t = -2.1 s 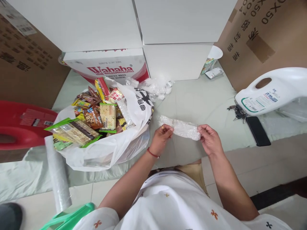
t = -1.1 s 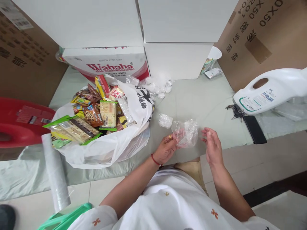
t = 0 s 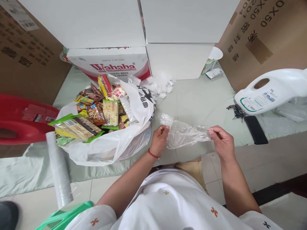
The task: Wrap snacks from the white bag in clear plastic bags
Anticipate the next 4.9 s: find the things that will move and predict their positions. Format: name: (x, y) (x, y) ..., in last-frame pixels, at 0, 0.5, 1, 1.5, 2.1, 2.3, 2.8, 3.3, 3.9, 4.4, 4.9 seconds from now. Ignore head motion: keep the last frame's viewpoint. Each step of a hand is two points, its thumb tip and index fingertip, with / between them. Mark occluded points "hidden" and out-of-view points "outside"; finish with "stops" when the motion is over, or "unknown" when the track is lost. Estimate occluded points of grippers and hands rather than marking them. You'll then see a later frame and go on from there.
clear plastic bag: (186, 135) (187, 137) (179, 137) (181, 138) (189, 141) (188, 138) (187, 132) (194, 130) (201, 134) (188, 137) (194, 137)
left hand: (169, 126)/(167, 132) (166, 126)/(166, 132) (162, 124)/(159, 132) (163, 122)/(167, 129) (182, 127)/(181, 134) (172, 125)/(172, 132) (166, 138)/(165, 137) (190, 135)/(187, 124) (189, 144)/(187, 131) (187, 144)/(188, 133) (188, 145)/(185, 131)
right hand: (210, 131)/(208, 131) (218, 137)/(217, 134) (194, 142)/(189, 143) (187, 136)/(187, 139) (194, 123)/(195, 126) (199, 119)/(199, 121) (204, 116)/(203, 118) (204, 127)/(208, 121) (218, 127)/(221, 127) (163, 111)/(164, 112) unknown

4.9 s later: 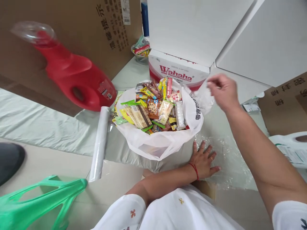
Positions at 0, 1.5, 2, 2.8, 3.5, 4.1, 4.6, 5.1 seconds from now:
clear plastic bag: (228, 163) (231, 148) (220, 150) (219, 148) (226, 145) (224, 143) (228, 145) (222, 145)
green-edged cracker packet: (134, 116) (184, 108) (218, 147) (210, 143) (215, 145) (214, 144) (216, 148) (213, 151)
green-edged cracker packet: (141, 115) (190, 109) (220, 147) (211, 142) (215, 143) (213, 141) (213, 146) (210, 148)
left hand: (220, 169)/(217, 153) (213, 161)/(214, 152) (205, 148)/(209, 138) (189, 141)/(191, 143) (215, 133)/(212, 134) (214, 134)/(213, 136) (221, 144)/(220, 146) (214, 140)/(218, 143)

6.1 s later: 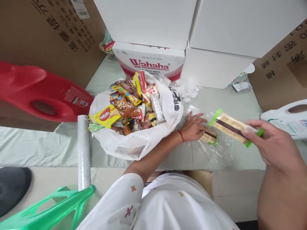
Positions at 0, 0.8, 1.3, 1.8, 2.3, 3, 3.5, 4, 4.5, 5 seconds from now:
clear plastic bag: (215, 142) (216, 134) (218, 129) (222, 127) (226, 130) (219, 133) (225, 135) (226, 138) (227, 138) (217, 132)
green-edged cracker packet: (207, 136) (204, 134) (205, 133) (209, 133) (209, 133) (203, 131) (210, 131) (210, 133) (215, 134) (211, 131)
green-edged cracker packet: (235, 128) (140, 122) stops
left hand: (202, 131)/(207, 131) (184, 141)/(186, 143) (188, 124)/(188, 120) (207, 133)/(210, 132) (206, 133)/(206, 133) (191, 126)/(187, 129) (204, 133)/(206, 128) (202, 136)/(208, 128) (204, 137)/(212, 135) (207, 135)/(203, 127)
right hand: (238, 129)/(240, 126) (216, 160)/(212, 156) (219, 133)/(216, 134) (228, 124)/(225, 126) (212, 119)/(211, 118) (209, 141)/(202, 139) (206, 139)/(199, 133) (236, 137)/(233, 134) (221, 145)/(224, 144) (215, 134)/(214, 122)

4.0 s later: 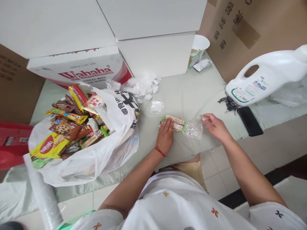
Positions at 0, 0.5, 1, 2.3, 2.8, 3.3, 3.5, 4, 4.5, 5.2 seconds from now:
clear plastic bag: (183, 127) (178, 126) (174, 123) (177, 125) (175, 117) (166, 114) (169, 119) (186, 126) (202, 58) (202, 58)
green-edged cracker packet: (175, 124) (175, 124) (173, 123) (177, 125) (174, 116) (166, 114) (169, 119) (186, 126) (202, 58) (202, 58)
left hand: (171, 129)/(175, 119) (173, 130)/(180, 125) (173, 127)/(167, 120) (172, 129)/(176, 118) (170, 118)/(172, 116) unknown
right hand: (202, 120)/(201, 117) (187, 133)/(189, 131) (179, 124)/(179, 112) (174, 118)/(172, 117) (176, 120)/(170, 114) (168, 120)/(167, 119) (172, 121)/(170, 122) (186, 129)/(189, 129) unknown

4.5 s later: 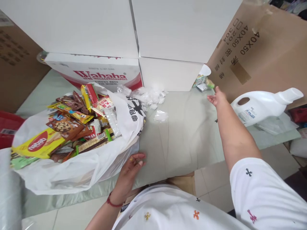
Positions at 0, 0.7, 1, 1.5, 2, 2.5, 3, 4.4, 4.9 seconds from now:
clear plastic bag: (161, 116) (161, 116) (161, 117) (165, 144) (164, 155) (168, 145) (162, 145) (171, 155) (173, 160)
left hand: (143, 160)/(144, 156) (138, 168)/(142, 166) (138, 168)/(141, 167) (159, 148)/(156, 152) (151, 157)/(148, 156) (160, 152)/(157, 156) (166, 153)/(167, 158) (162, 151)/(161, 146) (164, 157)/(161, 157)

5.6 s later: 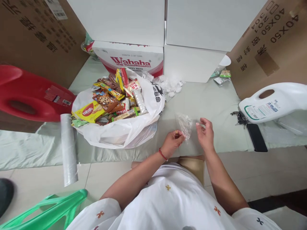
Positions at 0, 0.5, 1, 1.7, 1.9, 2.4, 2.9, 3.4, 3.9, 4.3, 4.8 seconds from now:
clear plastic bag: (185, 126) (196, 127) (192, 131) (195, 135) (204, 130) (203, 130) (188, 131) (184, 126) (182, 121) (186, 113) (186, 122)
left hand: (189, 135)/(183, 138) (179, 133)/(176, 136) (188, 135)/(183, 138) (177, 143)/(174, 143) (173, 154)/(173, 154) (182, 129)/(190, 128) (179, 125)/(176, 129) (184, 122)/(181, 127) (183, 119)/(180, 124) (176, 116)/(172, 120) (166, 124)/(162, 124)
right hand: (196, 124)/(198, 120) (207, 127)/(206, 133) (204, 128)/(202, 136) (219, 125)/(213, 129) (241, 122)/(233, 131) (226, 103)/(225, 115) (211, 103)/(210, 107) (184, 117)/(182, 119) (183, 114)/(183, 117) (198, 107)/(198, 110) (207, 106)/(208, 108)

